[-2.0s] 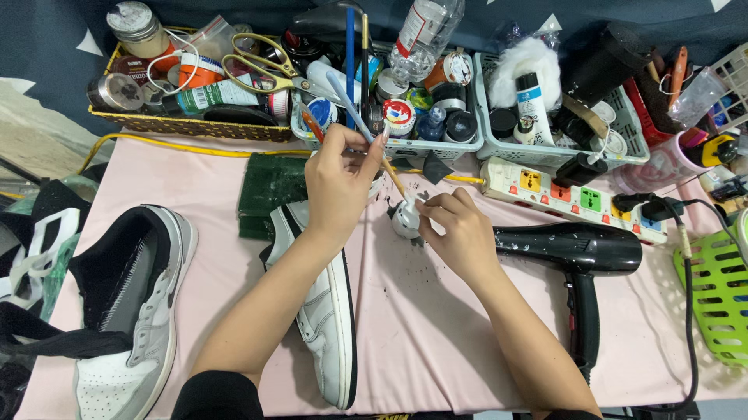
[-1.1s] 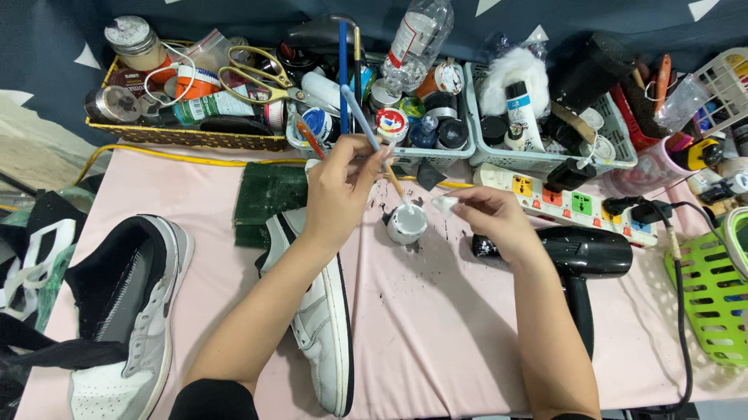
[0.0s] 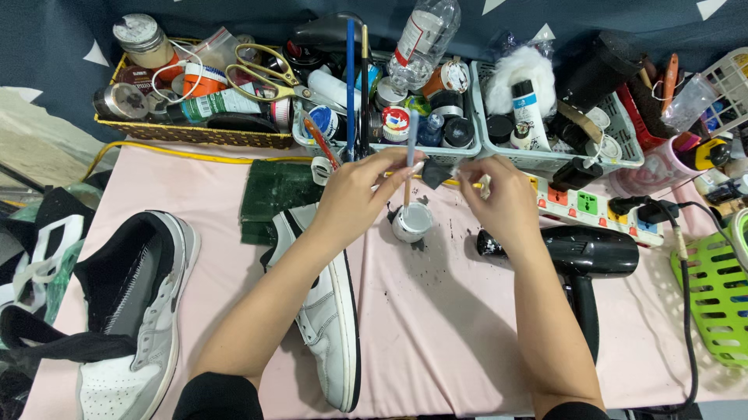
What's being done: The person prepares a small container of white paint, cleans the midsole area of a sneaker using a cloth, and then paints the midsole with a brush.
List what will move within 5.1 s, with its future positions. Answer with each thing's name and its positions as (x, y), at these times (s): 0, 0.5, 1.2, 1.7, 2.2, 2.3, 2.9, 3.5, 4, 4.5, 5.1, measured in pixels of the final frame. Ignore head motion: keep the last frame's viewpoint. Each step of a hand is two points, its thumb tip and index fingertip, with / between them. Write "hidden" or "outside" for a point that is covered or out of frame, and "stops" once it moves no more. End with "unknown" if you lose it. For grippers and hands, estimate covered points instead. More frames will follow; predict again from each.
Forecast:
paintbrush with blue and wood handle: (410, 161) (457, 173) (554, 210) (529, 201) (566, 197) (568, 199) (572, 221) (571, 223) (534, 228) (574, 226) (530, 217)
dark green folded cloth: (276, 199) (276, 199) (276, 199) (276, 199) (276, 199) (276, 199) (276, 199) (276, 199) (276, 199) (276, 199) (289, 187)
left hand: (411, 169)/(417, 154) (419, 189)/(424, 158) (299, 236)/(284, 215) (309, 241)/(276, 217) (340, 248)/(320, 219) (365, 250)/(351, 219) (406, 243)/(400, 194) (418, 244)/(418, 187) (414, 243)/(414, 185) (403, 239)/(393, 189) (277, 189)/(242, 181)
right hand: (461, 180)/(465, 170) (430, 193)/(438, 190) (515, 205)/(513, 209) (464, 202)/(471, 206) (528, 190)/(530, 200) (531, 192)/(530, 201) (543, 212)/(533, 216) (542, 211)/(534, 220) (486, 224)/(493, 229) (548, 210)/(543, 222) (547, 211)/(540, 218)

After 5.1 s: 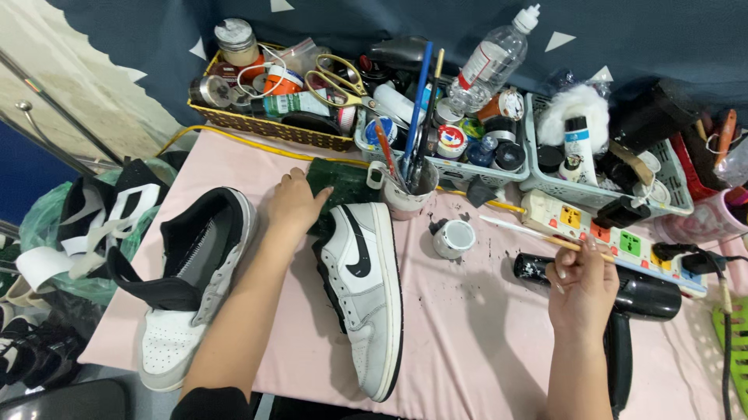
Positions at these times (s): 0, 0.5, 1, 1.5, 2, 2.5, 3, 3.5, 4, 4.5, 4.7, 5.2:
paintbrush with blue and wood handle: (573, 246) (561, 232) (437, 219) (411, 238) (393, 234) (386, 203) (383, 215) (391, 222) (392, 225) (395, 226) (394, 218) (388, 216)
dark green folded cloth: (339, 189) (322, 156) (361, 203) (388, 216) (377, 206) (365, 179) (374, 189) (377, 193) (376, 190) (374, 191) (371, 188) (374, 196)
left hand: (329, 189)/(298, 178) (314, 161)/(306, 147) (342, 209)/(343, 182) (336, 214)/(369, 205) (347, 203)/(360, 184) (340, 181)/(354, 165) (340, 188)/(356, 174) (347, 193)/(361, 180) (344, 188)/(360, 174) (342, 188)/(359, 169) (344, 188)/(359, 172) (347, 192)/(360, 180)
right hand: (590, 243)/(583, 248) (582, 236)/(567, 230) (444, 231)/(461, 227) (413, 245)/(427, 252) (424, 274)/(427, 252) (438, 254)/(430, 231) (433, 264)/(412, 275) (438, 265)/(415, 272) (439, 268)/(413, 269) (447, 278)/(424, 281) (444, 275)/(438, 256) (431, 273)/(419, 258)

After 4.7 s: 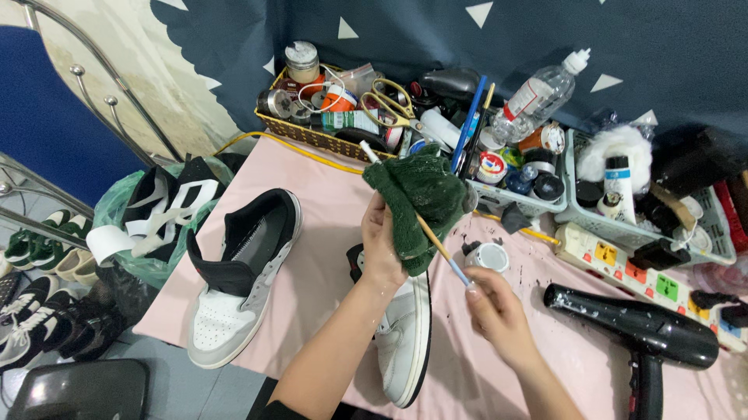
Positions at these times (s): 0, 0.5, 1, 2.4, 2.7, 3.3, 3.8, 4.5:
paintbrush with blue and wood handle: (430, 234) (426, 232) (430, 237) (452, 224) (479, 217) (494, 218) (529, 217) (533, 221)
dark green folded cloth: (417, 202) (418, 210) (422, 209) (414, 208) (401, 202) (351, 181) (332, 199) (364, 175)
left hand: (393, 199)/(406, 186) (394, 203)/(406, 195) (396, 204)/(409, 193) (391, 204)/(404, 193) (378, 205)/(400, 193) (304, 186)/(337, 166) (349, 224)/(360, 199) (345, 174)/(348, 155)
right hand: (474, 294)/(469, 276) (463, 290)/(452, 274) (467, 284)/(443, 290) (481, 289)/(456, 293) (502, 283)/(476, 284) (514, 289)/(488, 288) (540, 293)/(513, 290) (540, 290)/(515, 285)

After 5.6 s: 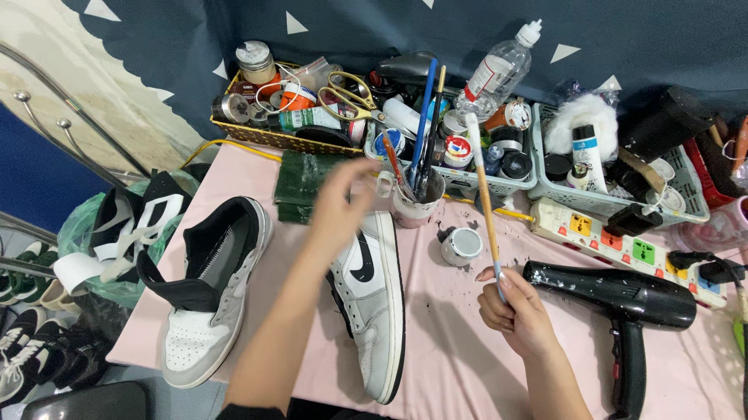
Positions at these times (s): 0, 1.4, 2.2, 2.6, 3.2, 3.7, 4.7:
paintbrush with blue and wood handle: (487, 212) (549, 290) (624, 293) (622, 302) (624, 295) (618, 312) (617, 300)
small jar of white paint: (462, 246) (462, 246) (462, 246) (463, 248) (479, 241) (470, 237) (476, 247)
left hand: (368, 192)/(374, 164) (382, 276)/(387, 257) (402, 261)/(397, 233) (457, 279)/(446, 224) (475, 267)/(476, 223) (464, 262)/(470, 218) (464, 271)/(478, 229)
right hand: (507, 280)/(481, 281) (542, 278)/(534, 279) (569, 260)/(574, 271) (587, 269)/(586, 280) (610, 275)/(606, 286) (569, 281)/(571, 290) (567, 267)/(565, 286)

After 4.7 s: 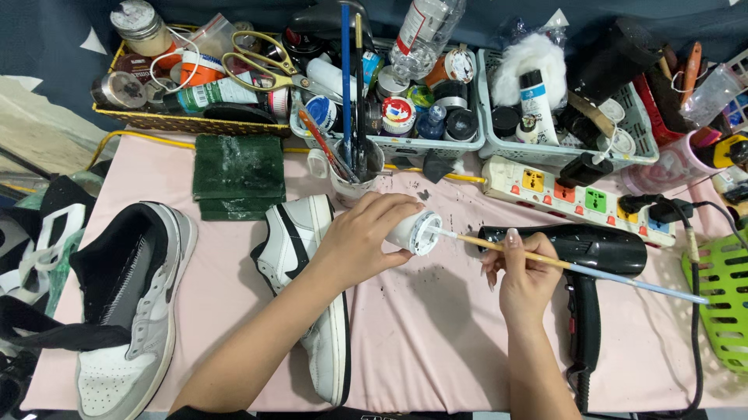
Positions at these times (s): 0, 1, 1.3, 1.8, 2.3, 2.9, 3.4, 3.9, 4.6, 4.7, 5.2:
paintbrush with blue and wood handle: (563, 265) (568, 284) (564, 309) (565, 282) (573, 288) (584, 276) (559, 255) (571, 260) (583, 276) (585, 284) (589, 285)
small jar of white paint: (413, 230) (404, 216) (416, 222) (406, 215) (408, 221) (405, 221) (407, 233) (410, 232) stops
right hand: (514, 235)/(512, 255) (531, 245)/(515, 268) (509, 258)/(506, 281) (527, 248)/(524, 266) (513, 254)/(516, 258) (541, 244)/(539, 259) (546, 238)/(529, 242) (532, 241)/(519, 242) (497, 243)/(501, 253) (496, 246)/(502, 256) (501, 248)/(508, 258)

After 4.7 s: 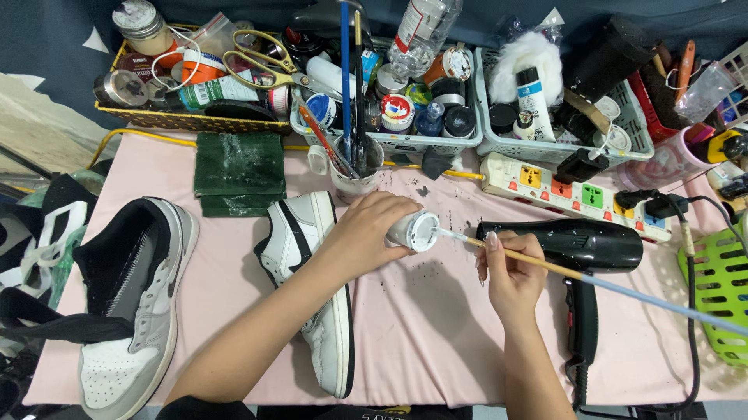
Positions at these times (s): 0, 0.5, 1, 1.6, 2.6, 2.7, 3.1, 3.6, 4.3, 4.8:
paintbrush with blue and wood handle: (581, 276) (585, 277) (599, 267) (595, 272) (572, 277) (573, 283) (569, 292) (550, 287) (553, 287) (557, 288)
small jar of white paint: (413, 230) (412, 229) (427, 210) stops
grey and white sneaker with black swoosh: (314, 291) (314, 291) (314, 291) (314, 291) (320, 289) (325, 288) (330, 296) (317, 305) (314, 312) (312, 318)
left hand: (413, 252)/(416, 208) (412, 251)/(415, 209) (422, 236)/(426, 197) (398, 226)/(401, 179) (318, 235)/(309, 224) (330, 234)/(323, 225) (357, 238)/(348, 232) (355, 263)/(346, 227) (333, 302)/(352, 238) (328, 301)/(350, 238)
right hand: (493, 240)/(499, 250) (499, 242)/(505, 252) (551, 230)/(551, 241) (565, 236)/(560, 245) (546, 245)/(540, 260) (550, 253)/(545, 268) (553, 265)/(545, 280) (535, 262)/(528, 275) stops

